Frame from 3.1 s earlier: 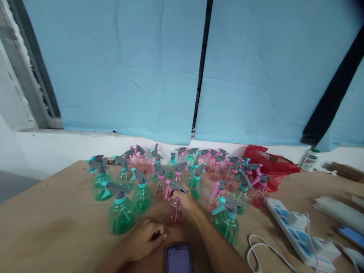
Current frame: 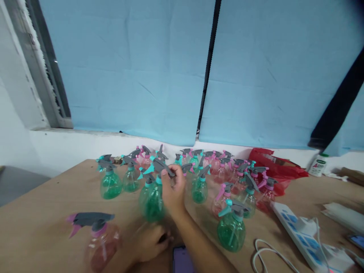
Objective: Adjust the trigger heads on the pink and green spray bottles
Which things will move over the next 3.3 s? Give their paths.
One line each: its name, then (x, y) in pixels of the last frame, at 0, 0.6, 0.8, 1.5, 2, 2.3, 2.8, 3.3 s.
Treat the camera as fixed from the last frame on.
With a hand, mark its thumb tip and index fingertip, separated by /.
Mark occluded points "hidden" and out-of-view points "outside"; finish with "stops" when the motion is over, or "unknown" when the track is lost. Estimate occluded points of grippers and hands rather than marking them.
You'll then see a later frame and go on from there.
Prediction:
green spray bottle: (156, 197) (184, 209) stops
right hand: (165, 171)/(166, 171) (179, 190)/(177, 188) (180, 193)/(175, 190) (181, 197)/(175, 197) (180, 197)/(174, 195) stops

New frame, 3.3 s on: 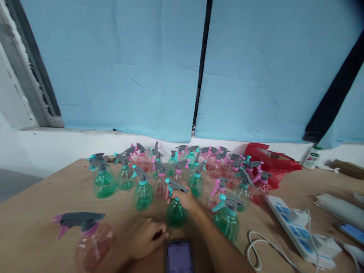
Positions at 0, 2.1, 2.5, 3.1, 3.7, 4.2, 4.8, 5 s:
green spray bottle: (176, 209) (123, 211) stops
green spray bottle: (143, 193) (144, 195) (168, 205) (172, 208) (174, 207) (177, 206) stops
right hand: (171, 194)/(169, 195) (150, 178)/(149, 177) (170, 181)/(171, 182) (165, 193)/(160, 191) (168, 193)/(162, 193) (172, 193)/(163, 191) (172, 189)/(168, 187) (173, 191)/(166, 189)

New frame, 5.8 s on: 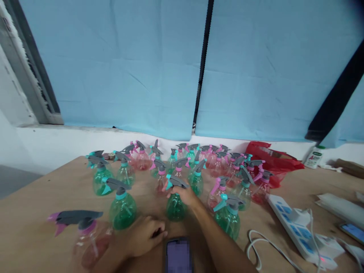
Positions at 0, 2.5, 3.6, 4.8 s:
green spray bottle: (176, 203) (138, 193) stops
pink spray bottle: (161, 181) (162, 181) (172, 197) (173, 202)
right hand: (172, 190)/(167, 188) (159, 170)/(159, 160) (163, 184)/(160, 179) (168, 190)/(162, 189)

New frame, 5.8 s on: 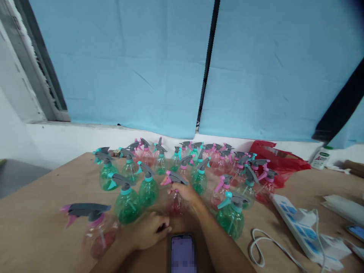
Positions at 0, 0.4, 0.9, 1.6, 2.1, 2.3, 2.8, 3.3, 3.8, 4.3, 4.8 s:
pink spray bottle: (177, 199) (176, 199) (170, 193) (164, 186) stops
pink spray bottle: (184, 171) (184, 171) (184, 171) (184, 171) (181, 173) (180, 174) (181, 179) (182, 190) (181, 198) (175, 201) (175, 202)

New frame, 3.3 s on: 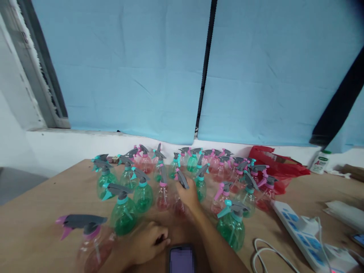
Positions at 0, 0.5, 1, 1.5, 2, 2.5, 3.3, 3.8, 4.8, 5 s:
pink spray bottle: (181, 199) (180, 207) (174, 210) (174, 211) (175, 210) (174, 210) (185, 204) (181, 194) (183, 190) (180, 189)
right hand: (178, 182)/(175, 179) (173, 196)/(165, 196) (169, 200)/(161, 200) (169, 199)/(161, 198) (168, 198)/(161, 198) (169, 198)/(161, 198) (180, 191)/(172, 189) (179, 185)/(182, 175) (183, 176)/(184, 171) (181, 177)/(183, 176)

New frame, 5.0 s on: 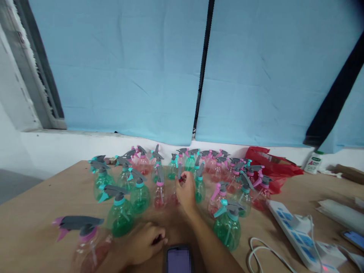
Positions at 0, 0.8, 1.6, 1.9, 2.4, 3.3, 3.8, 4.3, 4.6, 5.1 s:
pink spray bottle: (178, 190) (182, 174) (182, 174) (182, 174) (182, 174) (182, 174) (182, 174) hidden hidden hidden
green spray bottle: (198, 188) (196, 185) (191, 194) (178, 202) (174, 209) (180, 206) (178, 207) stops
right hand: (178, 178)/(181, 177) (194, 172)/(206, 161) (186, 171)/(188, 166) (170, 190)/(163, 186) (169, 196)/(162, 192) (177, 193)/(168, 189) (176, 194)/(167, 188) (175, 194)/(166, 188) (174, 195)/(165, 191) (173, 195)/(167, 194)

